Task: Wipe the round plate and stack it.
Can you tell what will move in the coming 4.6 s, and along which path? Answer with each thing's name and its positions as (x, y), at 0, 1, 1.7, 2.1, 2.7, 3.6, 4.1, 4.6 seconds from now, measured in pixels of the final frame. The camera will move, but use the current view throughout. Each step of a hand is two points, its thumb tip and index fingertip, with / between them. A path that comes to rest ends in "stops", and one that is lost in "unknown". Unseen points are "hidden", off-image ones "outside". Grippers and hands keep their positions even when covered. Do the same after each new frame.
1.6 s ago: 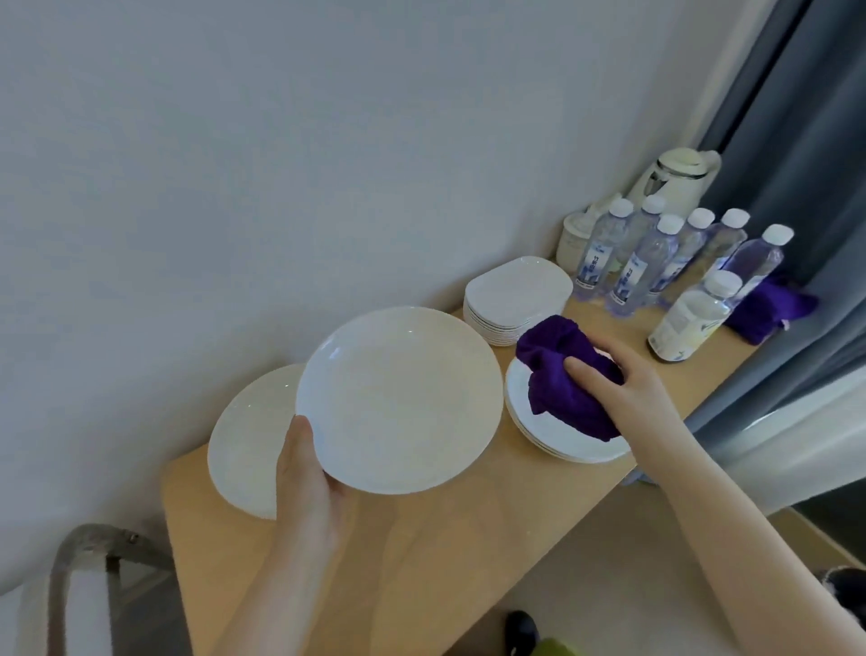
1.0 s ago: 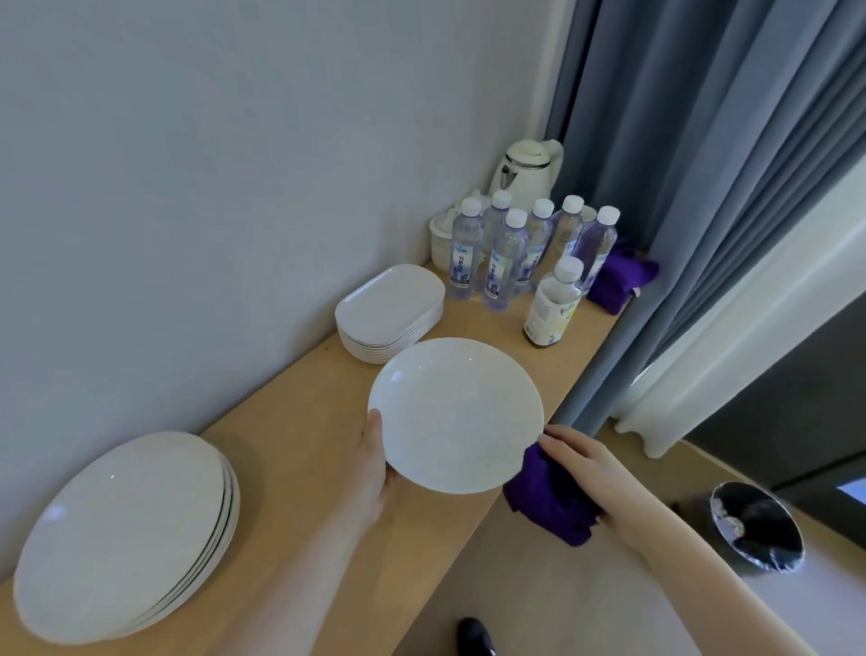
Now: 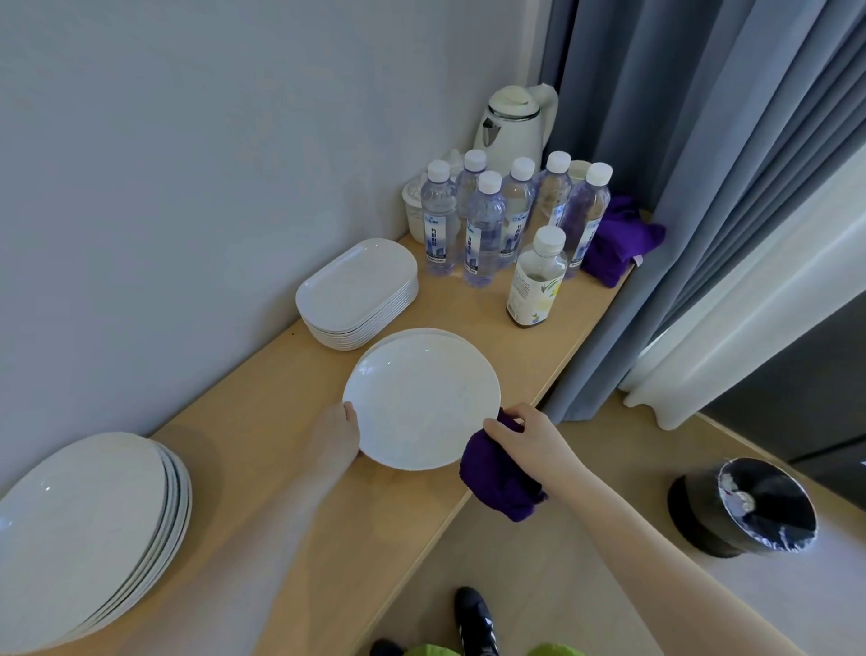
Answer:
purple cloth: (498, 473) (450, 459) (165, 538) (118, 576) (145, 530) (172, 529) (190, 484) (39, 507)
round white plate: (68, 544) (68, 544) (68, 544) (86, 527) (91, 526) (71, 531) (30, 544) (50, 579)
left hand: (348, 404)/(355, 422) (341, 412)/(352, 442) outside (25, 629)/outside (21, 651)/(7, 613) outside outside outside
right hand: (486, 415)/(495, 411) (449, 400)/(439, 395) (139, 484)/(139, 472) (93, 528)/(91, 521) (123, 483)/(115, 477) (142, 486)/(144, 486) (176, 433)/(165, 429) (1, 463)/(7, 435)

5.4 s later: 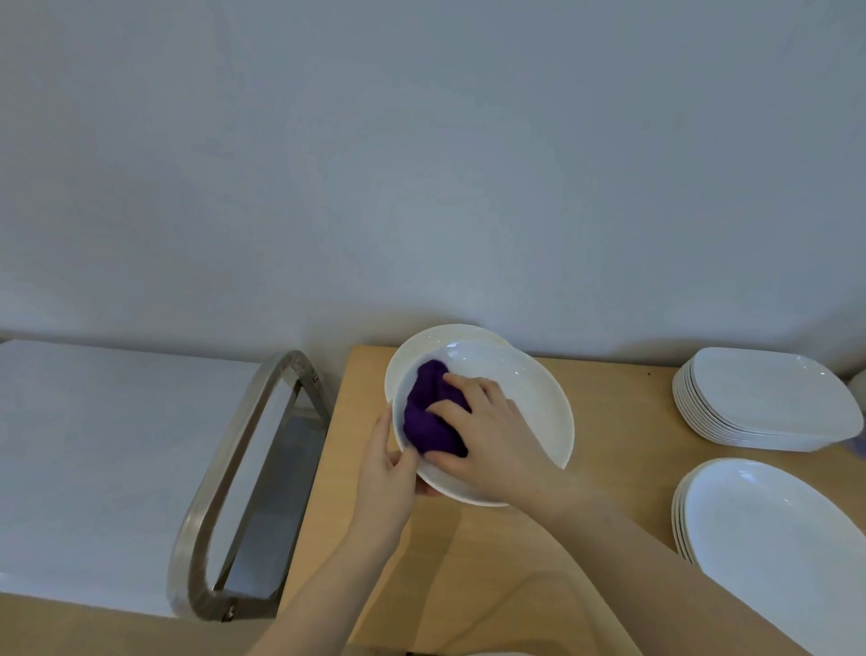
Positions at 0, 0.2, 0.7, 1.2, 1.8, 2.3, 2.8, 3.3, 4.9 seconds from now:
purple cloth: (432, 410) (439, 439) (492, 346) (425, 379) (418, 408) (473, 399) (477, 398) (516, 382) (522, 388)
round white plate: (483, 422) (471, 410) (484, 418) (476, 407) (460, 387) (442, 380) (442, 383) (470, 419) (465, 415)
left hand: (417, 444)/(419, 398) (407, 442)/(405, 395) (413, 433)/(404, 378) (408, 431)/(409, 377) (398, 427)/(388, 374) (389, 424)/(365, 372) (392, 435)/(358, 382) (388, 419)/(397, 366) (415, 458)/(413, 397)
right hand: (425, 449)/(426, 411) (443, 478)/(441, 454) (483, 387)/(499, 362) (455, 418)/(430, 401) (412, 442)/(417, 394) (516, 443)/(493, 421) (478, 403)/(528, 370) (515, 384)/(532, 363) (521, 381)/(531, 371)

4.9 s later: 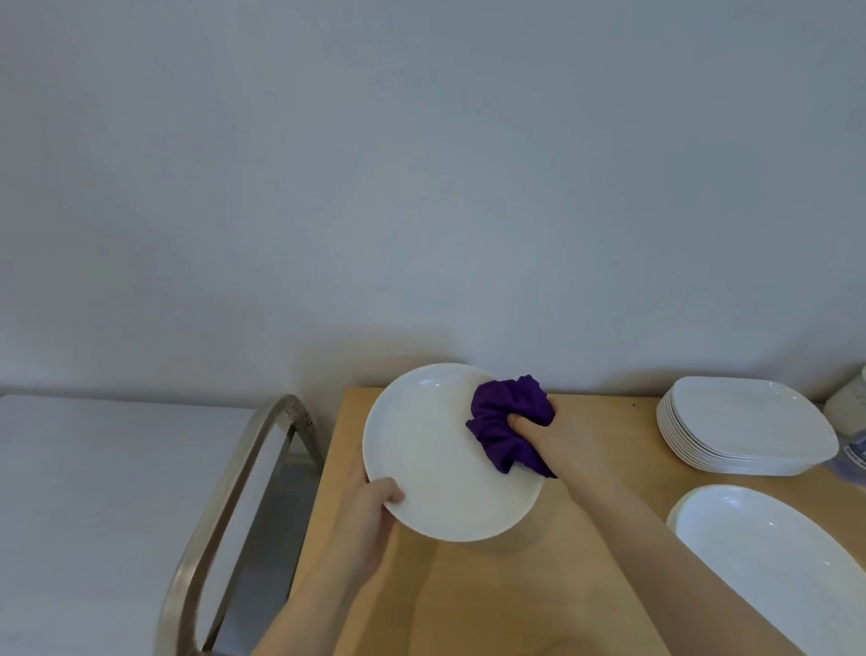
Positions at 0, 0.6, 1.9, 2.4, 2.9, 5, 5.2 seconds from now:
purple cloth: (509, 422) (491, 421) (464, 462) (478, 468) (680, 528) outside outside
round white plate: (455, 452) (451, 482) (446, 433) (468, 423) (538, 436) (775, 587) (776, 586)
left hand: (406, 496)/(404, 435) (390, 450)/(407, 441) (400, 457)/(401, 422) (406, 444)/(421, 417) (463, 437)/(487, 424) (686, 527)/(678, 518) (685, 528)/(687, 498)
right hand: (507, 416)/(517, 405) (492, 412)/(500, 410) (497, 463)/(470, 433) (472, 488)/(464, 440) (704, 493)/(719, 459) outside outside

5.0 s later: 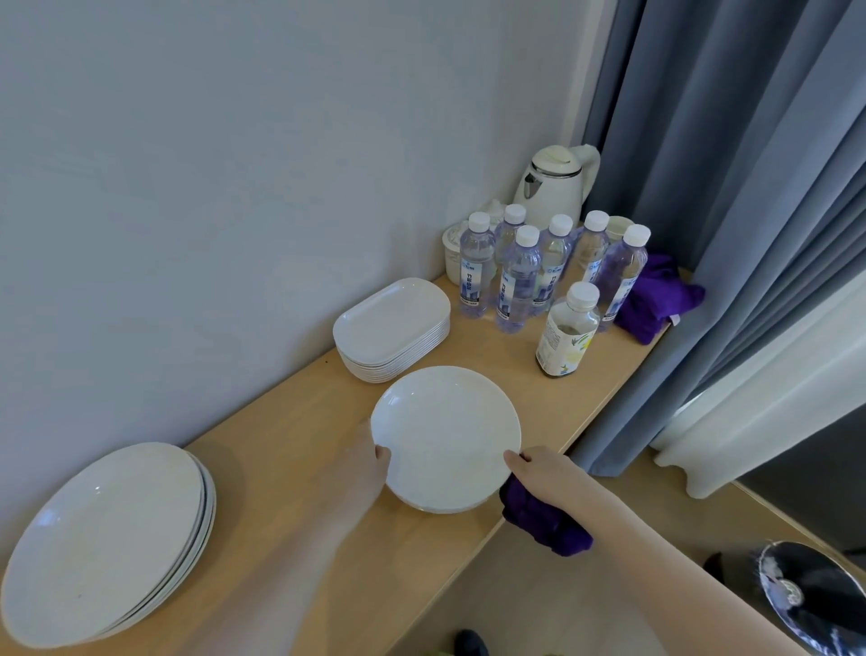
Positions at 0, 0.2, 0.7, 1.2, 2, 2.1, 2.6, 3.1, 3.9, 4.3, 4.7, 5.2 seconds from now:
purple cloth: (541, 517) (541, 518) (524, 488) (267, 498) (122, 548) (121, 548) (137, 544) (132, 558) (167, 495) (88, 479) (59, 551) (31, 616)
round white plate: (104, 542) (104, 542) (104, 542) (104, 542) (135, 528) (136, 527) (137, 529) (127, 529) (119, 540) (121, 539) (121, 540) (119, 550)
left hand: (378, 443)/(377, 437) (377, 445)/(375, 417) (370, 450)/(370, 439) (185, 538)/(191, 507) (67, 614)/(25, 617) (61, 630)/(26, 615) (53, 630)/(21, 611) (33, 629)/outside (30, 637)/(11, 616) (25, 645)/(3, 626) (25, 652)/(16, 631) (29, 655)/(24, 639)
right hand: (508, 448)/(520, 483) (504, 447)/(515, 483) (490, 424)/(496, 455) (252, 449)/(249, 465) (100, 529)/(114, 515) (99, 527)/(113, 517) (102, 533)/(142, 477) (135, 575)/(124, 497) (169, 482)/(165, 441) (95, 466)/(92, 413) (75, 560)/(26, 536) (34, 645)/(24, 613)

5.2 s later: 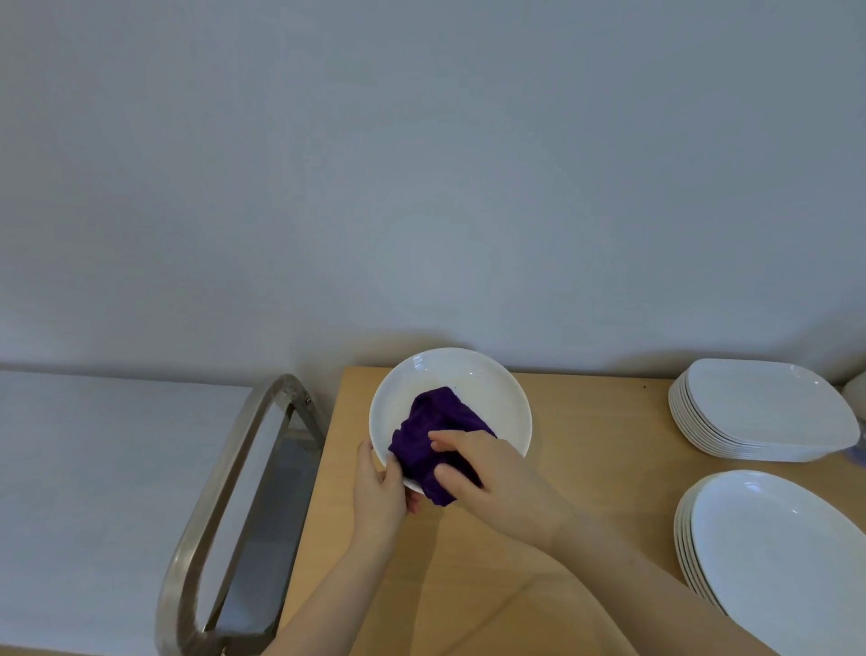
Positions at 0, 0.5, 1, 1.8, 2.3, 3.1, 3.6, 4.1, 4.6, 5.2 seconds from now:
purple cloth: (436, 437) (427, 452) (462, 459) (479, 416) (494, 390) (515, 414) (514, 388) (447, 380) (423, 427) (451, 409)
round white plate: (451, 421) (454, 417) (457, 418) (439, 403) (444, 393) (453, 408) (485, 431) (488, 436) (453, 412) (433, 399)
left hand: (395, 450)/(400, 437) (391, 452)/(399, 432) (389, 454)/(393, 432) (382, 447)/(373, 411) (390, 437)/(386, 399) (408, 434)/(390, 397) (427, 449)/(425, 399) (417, 425)/(423, 395) (386, 417)/(394, 389) (366, 415)/(364, 381)
right hand: (437, 461)/(426, 429) (415, 469)/(412, 420) (499, 476)/(460, 461) (516, 466)/(500, 448) (482, 402)/(550, 349) (515, 404)/(529, 394) (520, 378)/(538, 343) (457, 380)/(432, 348) (415, 415)/(396, 422) (481, 452)/(465, 462)

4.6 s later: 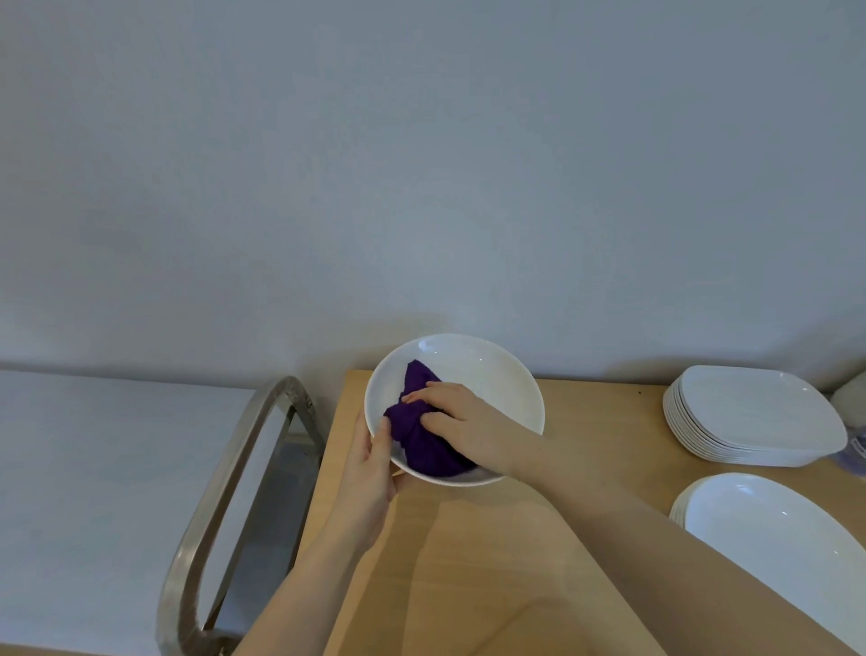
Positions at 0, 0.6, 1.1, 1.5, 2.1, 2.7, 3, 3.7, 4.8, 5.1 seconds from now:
purple cloth: (425, 425) (452, 408) (459, 401) (450, 421) (441, 435) (507, 391) (509, 388) (501, 370) (516, 380) (464, 365)
round white plate: (455, 410) (435, 398) (434, 390) (444, 391) (455, 396) (454, 403) (460, 412) (476, 442) (465, 428) (476, 444)
left hand: (390, 415)/(398, 388) (370, 413)/(368, 380) (373, 408)/(370, 374) (386, 408)/(380, 373) (401, 414)/(398, 379) (392, 414)/(390, 379) (401, 425)/(401, 388) (405, 424)/(423, 392) (411, 414)/(419, 406) (413, 391)/(440, 391)
right hand: (418, 412)/(399, 419) (481, 449)/(466, 459) (504, 409)/(468, 411) (438, 425)/(447, 385) (438, 484)/(442, 436) (520, 414)/(516, 395) (488, 398)/(539, 346) (502, 378)/(511, 353) (512, 370)/(522, 364) (456, 359)/(458, 337)

